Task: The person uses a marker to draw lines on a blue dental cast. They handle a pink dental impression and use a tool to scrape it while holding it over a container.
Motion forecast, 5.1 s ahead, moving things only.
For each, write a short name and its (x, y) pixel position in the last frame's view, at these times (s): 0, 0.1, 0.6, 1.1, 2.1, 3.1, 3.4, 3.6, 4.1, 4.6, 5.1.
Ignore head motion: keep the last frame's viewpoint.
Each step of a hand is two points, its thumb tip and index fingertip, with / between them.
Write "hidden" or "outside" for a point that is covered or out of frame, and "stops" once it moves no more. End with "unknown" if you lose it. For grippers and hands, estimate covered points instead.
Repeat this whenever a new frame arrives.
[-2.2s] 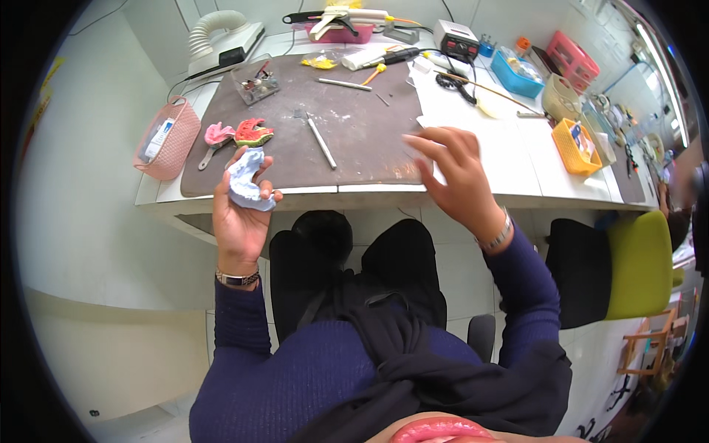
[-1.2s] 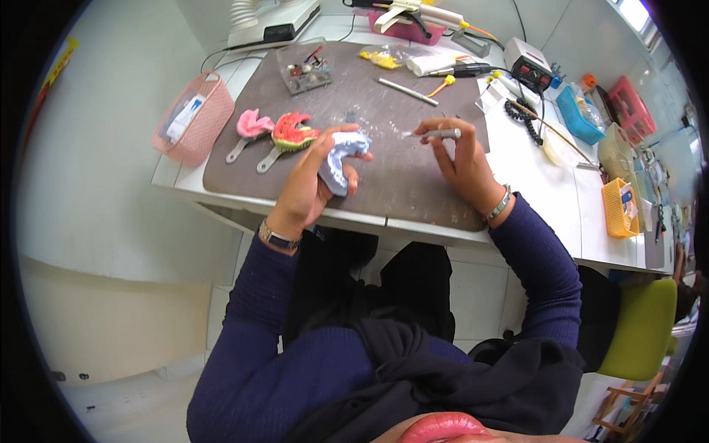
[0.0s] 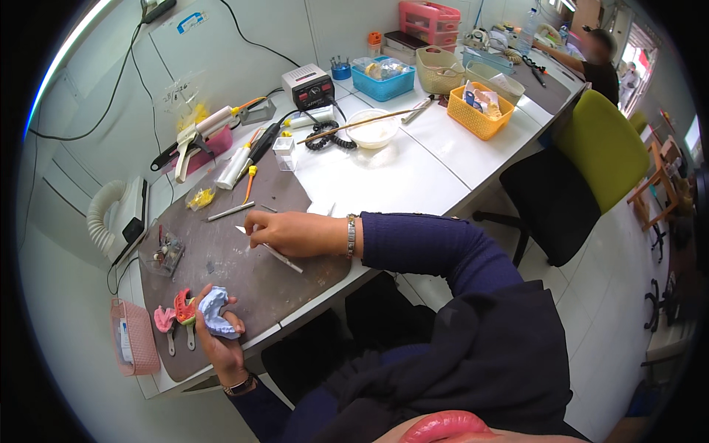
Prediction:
blue dental cast: (214, 312) (213, 313) (204, 306) (205, 334) (455, 161) (416, 203) (412, 199) (414, 199) (431, 199) (211, 331) (200, 311)
black marker pen: hidden hidden hidden hidden hidden hidden hidden hidden hidden (272, 168) (239, 193)
left hand: (192, 310)/(207, 286) (191, 313)/(204, 287) (190, 311)/(189, 286) (215, 333)/(184, 325) (475, 185)/(427, 141) (435, 212)/(394, 193) (432, 209)/(389, 188) (434, 210)/(391, 190) (459, 211)/(418, 173) (208, 346)/(195, 306) (176, 319)/(199, 287)
right hand: (270, 247)/(257, 247) (269, 249)/(259, 248) (281, 247)/(263, 249) (557, 88)/(572, 90) (526, 114)/(536, 109) (555, 95)/(566, 92) (563, 97)/(572, 95) (566, 92)/(573, 92) (571, 33)/(571, 32) (286, 184)/(292, 205) (250, 204)/(259, 220)

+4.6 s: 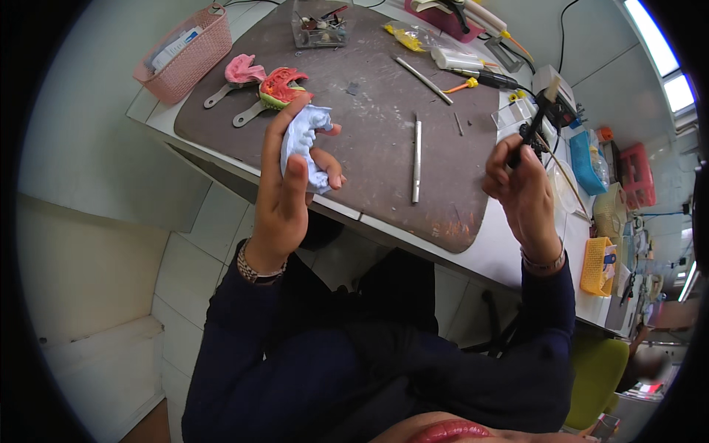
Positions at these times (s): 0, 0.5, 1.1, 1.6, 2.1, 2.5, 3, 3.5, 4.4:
blue dental cast: (302, 144) (309, 110) (308, 125) (311, 122) (331, 112) (374, 119) (373, 137) (364, 133) (360, 135)
black marker pen: (533, 124) (469, 86) (484, 90) (497, 90) (492, 86) (482, 84) (528, 112) (456, 165) (448, 176)
left hand: (290, 159)/(309, 100) (277, 86)/(335, 91) (286, 85)/(345, 106) (296, 86)/(350, 104) (328, 60)/(379, 103) (396, 91)/(410, 131) (378, 153)/(395, 146) (370, 155)/(387, 133) (364, 157)/(381, 126)
right hand: (524, 146)/(504, 161) (464, 105)/(452, 123) (481, 110)/(464, 120) (488, 110)/(474, 109) (479, 109)/(466, 117) (468, 100)/(444, 94) (507, 112)/(494, 95) (417, 159)/(432, 138) (408, 170)/(416, 145)

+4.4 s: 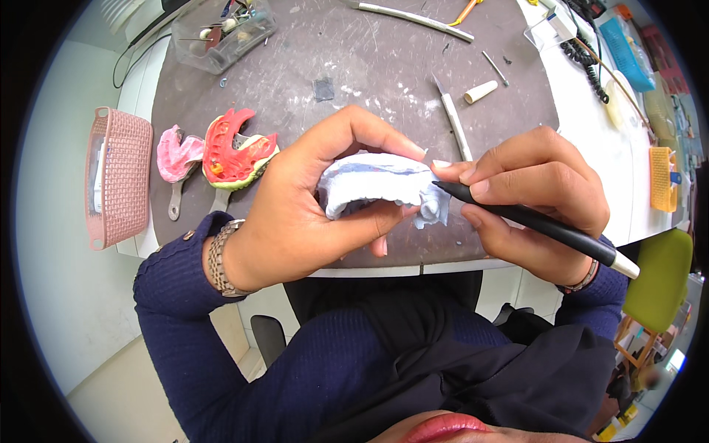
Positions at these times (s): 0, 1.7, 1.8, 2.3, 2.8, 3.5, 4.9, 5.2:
blue dental cast: (382, 183) (381, 186) (380, 187) (378, 187) (378, 185) (377, 182) (379, 168) (383, 177)
left hand: (404, 213)/(408, 155) (396, 216)/(403, 157) (396, 216)/(403, 157) (398, 217)/(405, 157) (400, 216)/(404, 155) (396, 212)/(402, 158) (403, 213)/(410, 139) (402, 207)/(415, 147)

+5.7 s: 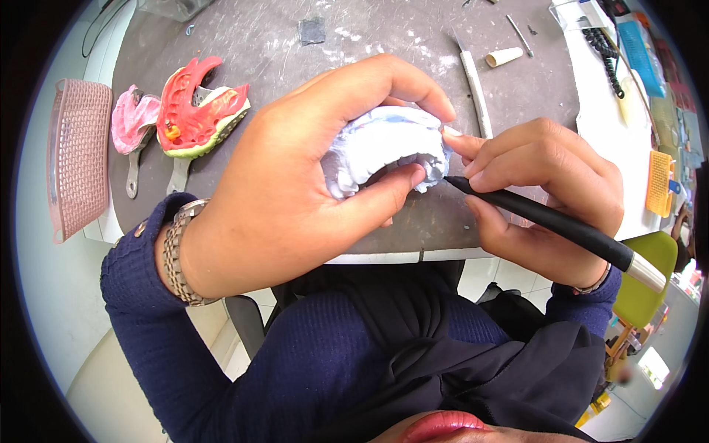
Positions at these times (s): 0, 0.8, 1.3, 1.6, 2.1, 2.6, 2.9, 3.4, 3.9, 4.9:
blue dental cast: (385, 144) (387, 149) (387, 149) (388, 147) (389, 145) (388, 142) (396, 160) (387, 164) (421, 106) (411, 160)
black marker pen: (559, 223) (562, 213) (560, 217) (589, 192) (566, 218) (576, 203) (637, 121) (536, 156) (559, 123) (631, 109)
left hand: (403, 169)/(435, 112) (394, 172)/(431, 117) (397, 170)/(432, 120) (398, 173)/(432, 115) (402, 175)/(433, 111) (403, 177)/(433, 108) (409, 207)/(418, 118) (414, 208)/(413, 97) (425, 121)/(428, 74) (445, 162)/(441, 93)
right hand: (487, 194)/(489, 179) (488, 185)/(495, 166) (486, 186)/(493, 173) (506, 181)/(519, 157) (497, 183)/(500, 169) (502, 179)/(510, 161) (686, 153)/(616, 52) (449, 168)/(470, 139) (479, 97)/(505, 99) (651, 90)/(595, 43)

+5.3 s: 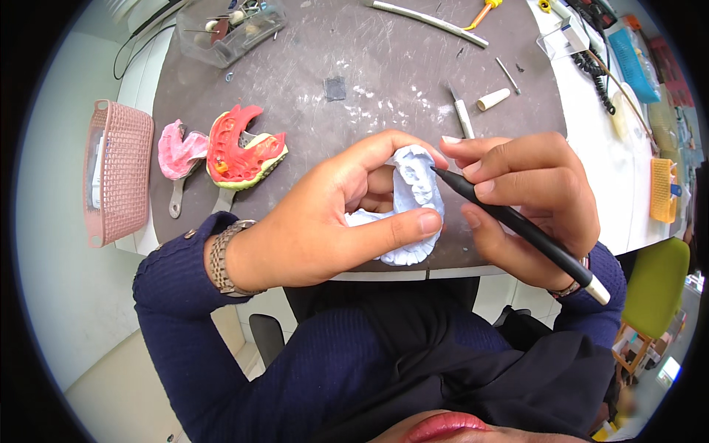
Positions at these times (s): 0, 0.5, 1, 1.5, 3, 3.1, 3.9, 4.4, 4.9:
black marker pen: (525, 229) (504, 228) (503, 230) (504, 230) (514, 224) (513, 224) (515, 233) (511, 238) (514, 239)
left hand: (431, 222)/(439, 157) (434, 228)/(441, 155) (438, 228)/(443, 158) (435, 228)/(439, 153) (436, 225)/(438, 153) (436, 227)/(438, 154) (436, 231)/(436, 159) stops
right hand: (471, 204)/(490, 185) (461, 206)/(470, 186) (458, 205)/(467, 186) (460, 202)/(469, 183) (465, 193)/(476, 178) (463, 192)/(474, 176) (455, 203)/(475, 186) (458, 206)/(473, 195) (455, 210)/(477, 196)

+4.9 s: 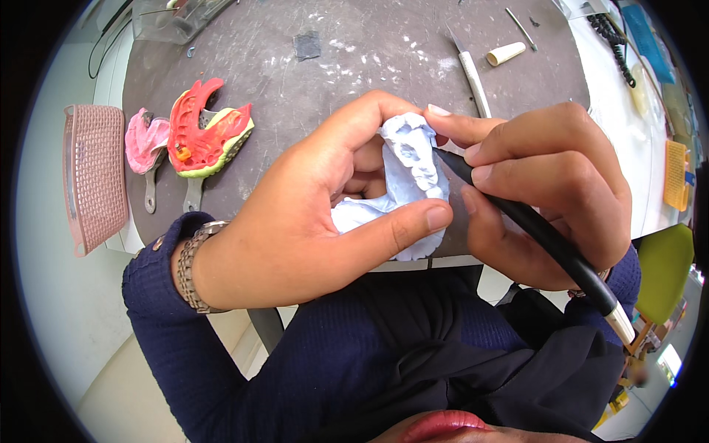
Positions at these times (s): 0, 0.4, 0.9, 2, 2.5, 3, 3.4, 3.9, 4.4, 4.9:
blue dental cast: (407, 188) (405, 185) (403, 186) (401, 180) (402, 182) (400, 176) (395, 169) (394, 166) (392, 157) (390, 154)
black marker pen: (543, 235) (551, 236) (558, 230) (553, 236) (553, 247) (554, 249) (557, 239) (552, 244) (558, 234) (558, 236)
left hand: (441, 227)/(434, 127) (433, 234)/(429, 124) (417, 269)/(434, 115) (411, 247)/(426, 82) (413, 249)/(428, 88) (417, 248)/(424, 85) (420, 249)/(417, 83) (422, 249)/(411, 84) (420, 177)/(399, 94) (417, 157)/(403, 96)
right hand: (466, 192)/(496, 175) (476, 189)/(499, 174) (489, 190)/(508, 175) (488, 193)/(505, 180) (486, 192)/(504, 184) (484, 195)/(500, 188) (482, 189)/(496, 183) (482, 189)/(497, 184) (479, 187)/(488, 180) (480, 193)/(489, 185)

